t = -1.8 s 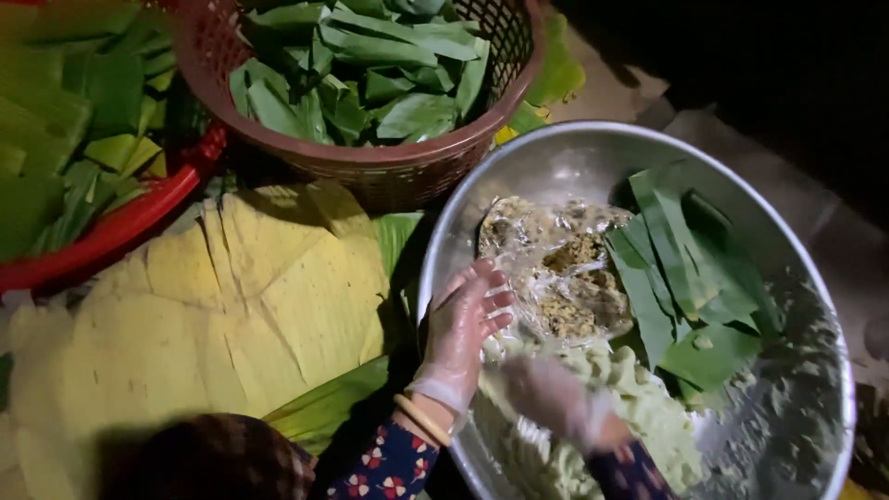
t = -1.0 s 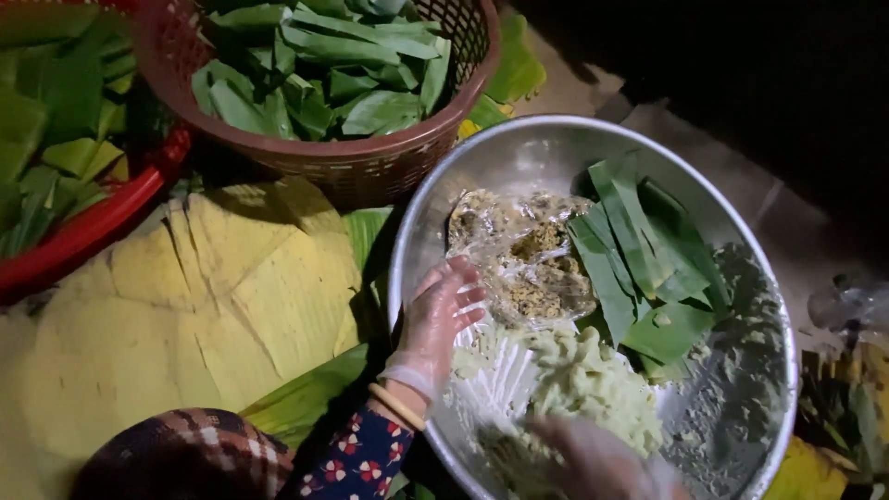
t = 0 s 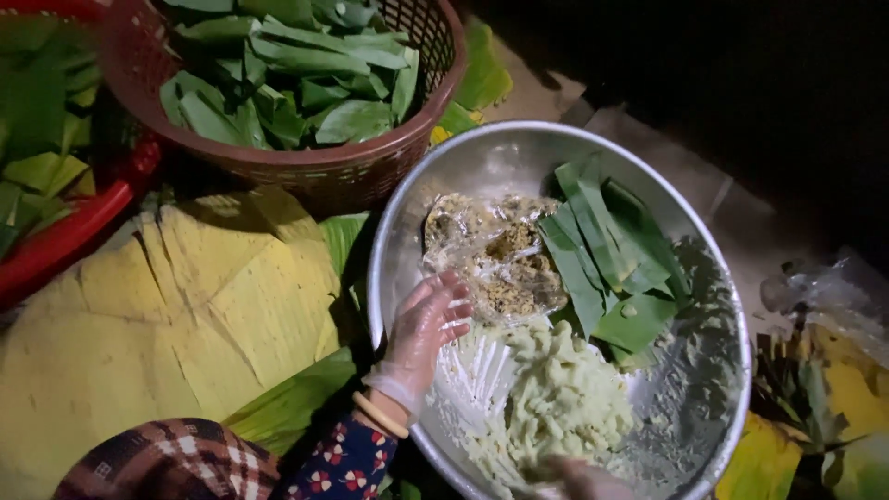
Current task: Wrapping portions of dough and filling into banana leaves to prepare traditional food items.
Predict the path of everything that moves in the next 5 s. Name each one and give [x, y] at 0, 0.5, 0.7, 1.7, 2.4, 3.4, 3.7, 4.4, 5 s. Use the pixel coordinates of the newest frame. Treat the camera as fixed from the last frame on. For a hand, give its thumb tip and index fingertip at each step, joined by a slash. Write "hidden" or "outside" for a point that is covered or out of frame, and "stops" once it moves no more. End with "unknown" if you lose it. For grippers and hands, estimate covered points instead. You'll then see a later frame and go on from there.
pale green dough portion: hidden [480, 324] [462, 332] [450, 311] [464, 310] [490, 305] [449, 311] [447, 308] [486, 308]
left hand: [455, 289]/[460, 275] [442, 286]/[479, 279] [466, 306]/[477, 289] [461, 299]/[463, 288] [432, 279]/[464, 276] [427, 268]/[476, 271] [430, 279]/[452, 258] [458, 304]/[466, 298] [416, 271]/[454, 259]
right hand: [553, 495]/[549, 464] [479, 326]/[467, 318] [463, 353]/[455, 332] [506, 306]/[514, 302] [507, 292]/[504, 275] [497, 309]/[520, 259] [463, 333]/[483, 279] [478, 345]/[479, 319] [488, 300]/[489, 255]

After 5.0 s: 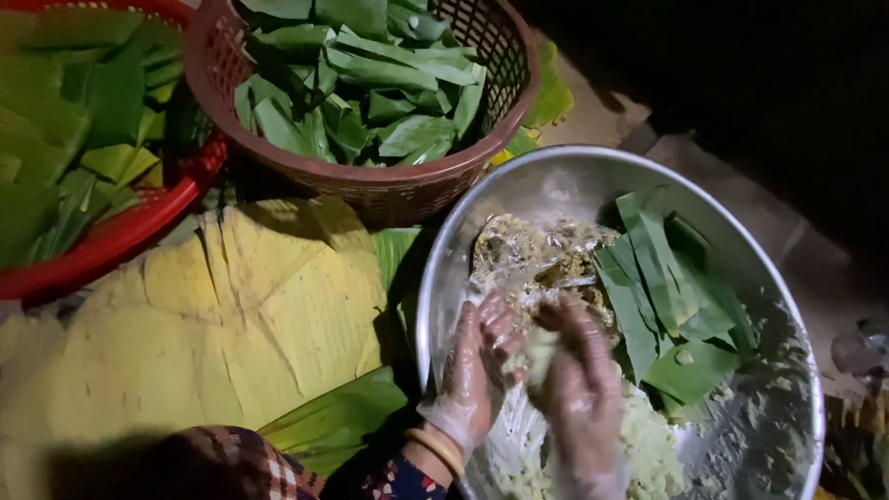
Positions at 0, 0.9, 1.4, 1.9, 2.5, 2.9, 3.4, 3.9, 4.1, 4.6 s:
pale green dough portion: [539, 354] [498, 371] [516, 382] outside [660, 486] [668, 487] [566, 428] [533, 404] [520, 394] [489, 372]
wide green banana leaf piece: hidden hidden hidden [642, 353] [641, 395] [496, 365] [498, 384] [485, 336] [478, 332] [502, 399]
long green banana leaf strip: [658, 261] [658, 261] [658, 261] [658, 261] [623, 316] [572, 321] [572, 321] [572, 321] [572, 321] [582, 306]
left hand: [467, 308]/[501, 295] [488, 337]/[492, 318] [515, 350]/[527, 334] [644, 319]/[630, 305] [644, 319]/[623, 328] [487, 353]/[490, 346] [474, 364]/[491, 339] [470, 330]/[483, 336] [466, 333]/[479, 328] [492, 338]/[479, 332]
right hand: [543, 347]/[543, 299] [510, 410]/[529, 380] [565, 492]/[565, 423] [697, 496]/[683, 469] [698, 488]/[677, 457] [692, 495]/[692, 454] [575, 420]/[567, 387] [459, 402]/[476, 346] [465, 392]/[474, 332] [552, 323]/[593, 302]

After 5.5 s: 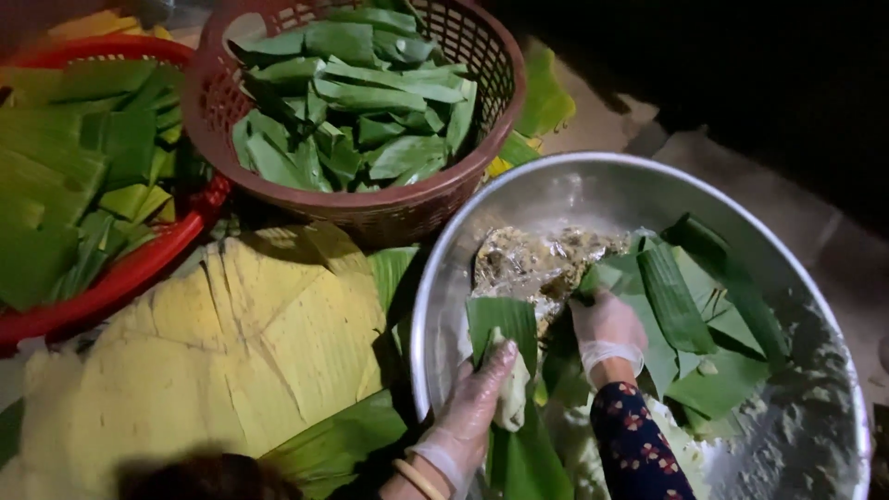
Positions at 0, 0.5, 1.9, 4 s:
long green banana leaf strip: [576, 333] [605, 396] [572, 410] [543, 420]
left hand: [511, 352]/[483, 359] [513, 376]/[503, 372] [503, 381]/[514, 390] [528, 390]/[549, 411]
right hand: [572, 303]/[590, 296] [644, 366]/[648, 306] [601, 448]/[595, 383] [506, 474]/[510, 410]

